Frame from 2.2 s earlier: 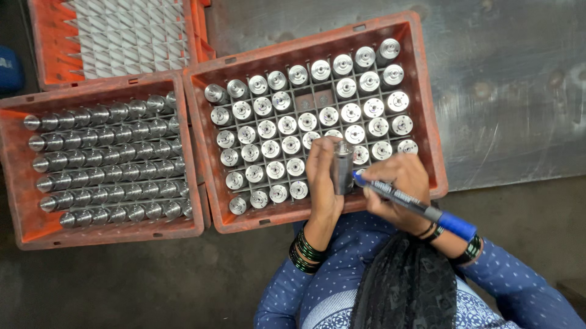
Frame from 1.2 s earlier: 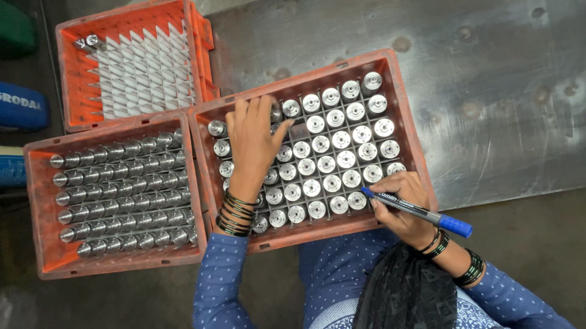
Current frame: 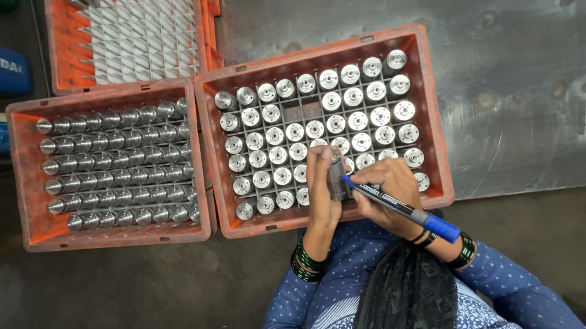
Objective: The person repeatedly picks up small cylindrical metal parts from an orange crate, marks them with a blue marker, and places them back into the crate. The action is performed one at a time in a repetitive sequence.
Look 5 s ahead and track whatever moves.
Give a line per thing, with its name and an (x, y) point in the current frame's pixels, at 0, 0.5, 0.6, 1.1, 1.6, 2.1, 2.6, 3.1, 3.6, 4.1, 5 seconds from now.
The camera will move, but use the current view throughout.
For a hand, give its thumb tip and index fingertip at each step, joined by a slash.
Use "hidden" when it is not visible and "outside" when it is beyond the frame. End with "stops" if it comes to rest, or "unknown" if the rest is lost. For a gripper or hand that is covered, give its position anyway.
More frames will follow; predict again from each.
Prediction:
blue marker: (401, 208) (400, 211) (402, 227) (424, 212) (421, 197) (425, 196) (433, 204) (404, 231) (417, 219) (437, 212) (430, 199)
cylindrical metal part: (337, 177) (339, 178) (341, 179) (337, 160) (312, 104) stops
cylindrical metal part: (271, 113) (271, 113) (271, 113) (271, 113) (289, 131) (306, 148) (321, 163) (345, 179) (346, 181) (339, 178) (292, 108)
left hand: (326, 154)/(330, 153) (325, 151)/(335, 152) (332, 150)/(336, 151) (334, 140)/(326, 133) (318, 103)/(308, 78) (280, 106)/(266, 90) (297, 139)/(320, 131) (341, 159)/(342, 154) (332, 153)/(337, 154) (324, 153)/(333, 155) (262, 117)/(242, 98)
right hand: (357, 189)/(360, 178) (358, 195)/(361, 184) (359, 201)/(359, 193) (375, 195)/(382, 185) (377, 185)/(383, 174) (378, 185)/(383, 175) (381, 190)/(388, 178) (363, 205)/(366, 195) (369, 198)/(374, 187) (383, 193)/(391, 183) (380, 185)/(388, 175)

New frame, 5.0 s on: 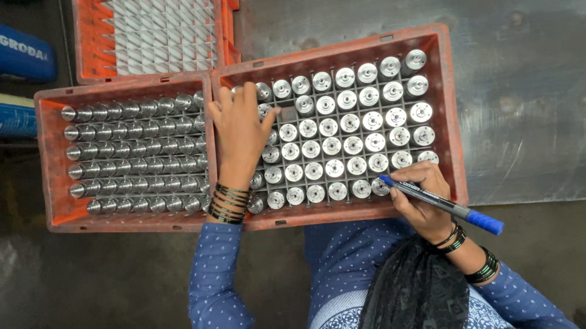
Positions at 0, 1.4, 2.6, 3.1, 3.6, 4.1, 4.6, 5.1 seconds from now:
blue marker: (441, 203) (415, 217) (436, 206) (438, 204) (445, 201) (432, 220) (423, 219) (424, 210)
cylindrical metal part: (264, 111) (350, 179) (293, 115) (286, 110) stops
cylindrical metal part: (244, 116) (244, 116) (244, 116) (244, 116) (230, 105) (342, 173) (349, 179) (349, 179)
left hand: (275, 113)/(257, 93) (343, 157)/(345, 152) (306, 128)/(283, 111) (254, 114)/(234, 94) (236, 121)/(199, 102) (326, 150)/(345, 149) (333, 152)/(353, 150) (327, 150)/(351, 153)
right hand: (391, 186)/(400, 177) (365, 190)/(372, 181) (385, 187)/(393, 177) (384, 187)/(395, 176) (390, 184)/(400, 175) (375, 199)/(385, 188) (372, 189)/(381, 184) (370, 188)/(378, 181)

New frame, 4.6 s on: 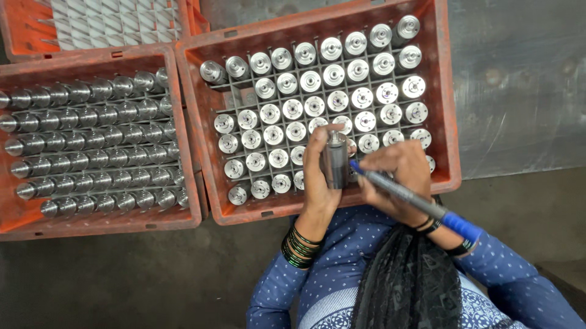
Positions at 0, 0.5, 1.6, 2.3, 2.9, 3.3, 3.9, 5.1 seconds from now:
blue marker: (415, 200) (415, 191) (426, 177) (423, 179) (392, 214) (393, 210) (419, 197) (440, 166)
cylindrical metal part: (337, 161) (337, 162) (243, 94) stops
cylindrical metal part: (224, 122) (224, 122) hidden (292, 153) (328, 163) (326, 160) (305, 151) (224, 95)
left hand: (319, 133)/(339, 130) (312, 131)/(337, 133) (241, 126)/(230, 103) (271, 134)/(291, 124) (315, 145)/(328, 134) (307, 135)/(324, 131) (298, 130)/(296, 121) (238, 116)/(230, 89)
right hand: (362, 171)/(371, 166) (360, 170)/(368, 162) (373, 168)/(383, 156) (368, 170)/(378, 158) (343, 185)/(348, 177) (343, 186)/(347, 177) (365, 179)/(372, 171) (389, 148)/(401, 142)

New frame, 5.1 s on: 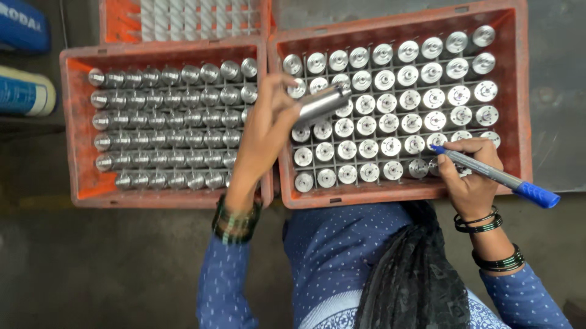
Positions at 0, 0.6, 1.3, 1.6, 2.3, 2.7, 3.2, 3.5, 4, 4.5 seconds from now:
blue marker: (494, 175) (427, 204) (416, 212) (407, 209) (354, 112) (410, 184) (433, 202) (413, 215) (441, 194) (439, 138)
cylindrical metal part: (320, 104) (345, 165) (348, 164) (347, 162) (299, 111) stops
cylindrical metal part: (343, 108) (343, 108) (343, 108) (343, 108) (342, 106) (344, 148) (348, 160) (347, 157) (359, 155) (330, 102)
left hand: (308, 108)/(300, 83) (335, 142)/(349, 139) (339, 134)/(352, 135) (329, 131)/(348, 133) (308, 110)/(299, 92) (319, 113)/(344, 105) (344, 133)/(343, 131) (342, 131)/(347, 131) (344, 123)/(357, 127) (343, 112)/(328, 92)
right hand: (440, 154)/(453, 149) (376, 180)/(385, 170) (368, 186)/(376, 178) (366, 185)/(371, 174) (335, 117)/(344, 93) (369, 189)/(383, 167) (373, 172)/(383, 164) (366, 182)/(372, 172) (382, 165)/(389, 158) (399, 113)/(408, 96)

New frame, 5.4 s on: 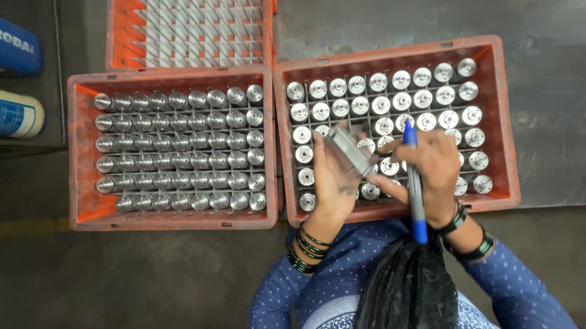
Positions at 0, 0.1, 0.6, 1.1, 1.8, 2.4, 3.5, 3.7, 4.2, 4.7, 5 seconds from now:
blue marker: (415, 183) (432, 193) (443, 219) (422, 236) (421, 220) (391, 140) (433, 213) (422, 231) (434, 224) (476, 220) (478, 191)
cylindrical metal part: (350, 153) (341, 159) (346, 175) (350, 176) (350, 161) (339, 129) stops
cylindrical metal part: (384, 126) (384, 126) (384, 126) (384, 126) (384, 126) (380, 127) (351, 178) (350, 177) (354, 178) (354, 170) (367, 171)
left hand: (315, 140)/(344, 130) (317, 129)/(345, 126) (329, 146)/(346, 146) (336, 148)/(347, 149) (346, 137)/(345, 130) (347, 136)/(343, 119) (341, 152)/(356, 152) (337, 149)/(353, 151) (334, 146)/(357, 152) (333, 147)/(365, 146) (358, 145)/(366, 147)
right hand: (373, 175)/(401, 155) (392, 184)/(410, 159) (381, 194)/(391, 183) (366, 201)/(376, 194) (371, 193)/(381, 185) (373, 138)/(388, 123) (377, 185)/(389, 176) (370, 199)/(382, 190) (378, 197)/(388, 189) (408, 190)/(424, 180) (425, 173)/(438, 167)

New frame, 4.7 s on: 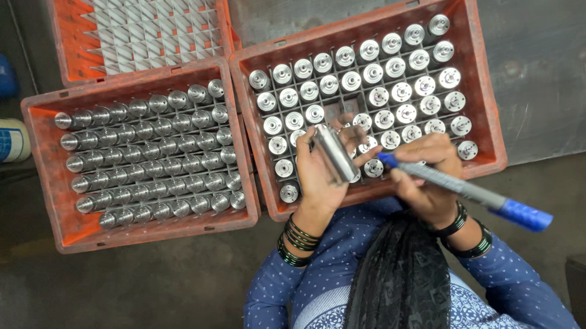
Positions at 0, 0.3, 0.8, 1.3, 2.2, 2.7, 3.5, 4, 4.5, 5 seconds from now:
blue marker: (463, 189) (467, 156) (468, 146) (430, 133) (450, 172) (456, 175) (453, 173) (478, 114) (401, 98) (471, 177)
cylindrical metal part: (335, 154) (347, 153) (339, 107) (356, 113) (335, 109) stops
cylindrical metal part: (378, 97) (378, 97) (378, 97) (378, 97) (366, 139) (371, 155) (368, 158) (355, 111) (349, 107) (349, 107)
cylindrical metal part: (401, 91) (401, 91) (401, 91) (401, 91) (401, 91) (401, 91) (401, 91) (401, 91) (393, 95) (382, 149)
left hand: (312, 132)/(345, 126) (336, 126)/(345, 127) (354, 113)/(334, 93) (353, 127)/(362, 103) (342, 113)/(372, 111) (357, 137)/(370, 132) (345, 130)/(363, 133) (360, 122)/(355, 101) (354, 116)/(343, 99) (353, 131)/(379, 125)
right hand: (393, 167)/(407, 154) (411, 145)/(424, 136) (413, 140)/(423, 131) (397, 121)/(403, 107) (405, 166)/(428, 134) (399, 160)/(409, 151) (399, 163)/(405, 154) (435, 99)/(444, 82) (378, 117)/(385, 84) (420, 164)/(441, 133)

